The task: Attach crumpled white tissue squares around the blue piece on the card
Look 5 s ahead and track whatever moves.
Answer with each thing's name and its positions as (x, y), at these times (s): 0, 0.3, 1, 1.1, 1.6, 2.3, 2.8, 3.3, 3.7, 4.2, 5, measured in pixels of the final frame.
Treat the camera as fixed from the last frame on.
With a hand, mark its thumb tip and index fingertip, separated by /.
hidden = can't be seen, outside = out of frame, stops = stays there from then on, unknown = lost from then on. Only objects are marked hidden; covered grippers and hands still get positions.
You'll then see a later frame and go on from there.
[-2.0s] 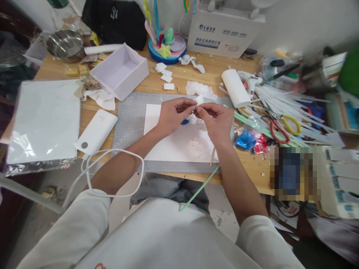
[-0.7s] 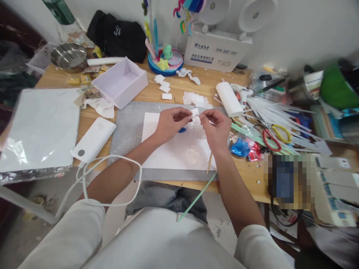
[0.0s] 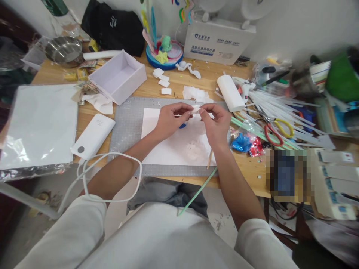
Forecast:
left hand: (195, 113)/(194, 111) (195, 114)/(192, 113) (192, 110)/(189, 117) (193, 110)/(189, 117) (193, 105)/(186, 114) (191, 106)/(184, 116) (191, 113)/(191, 115) (191, 113)/(188, 115) (188, 113)/(191, 109) stops
right hand: (201, 110)/(199, 111) (197, 112)/(197, 114) (196, 111)/(195, 113) (196, 110)/(195, 114) (203, 104)/(203, 109) (202, 104)/(199, 111) (199, 109)/(204, 105) (205, 111)/(199, 109) (196, 110)/(195, 111) (196, 112)/(197, 110) (195, 110)/(194, 112)

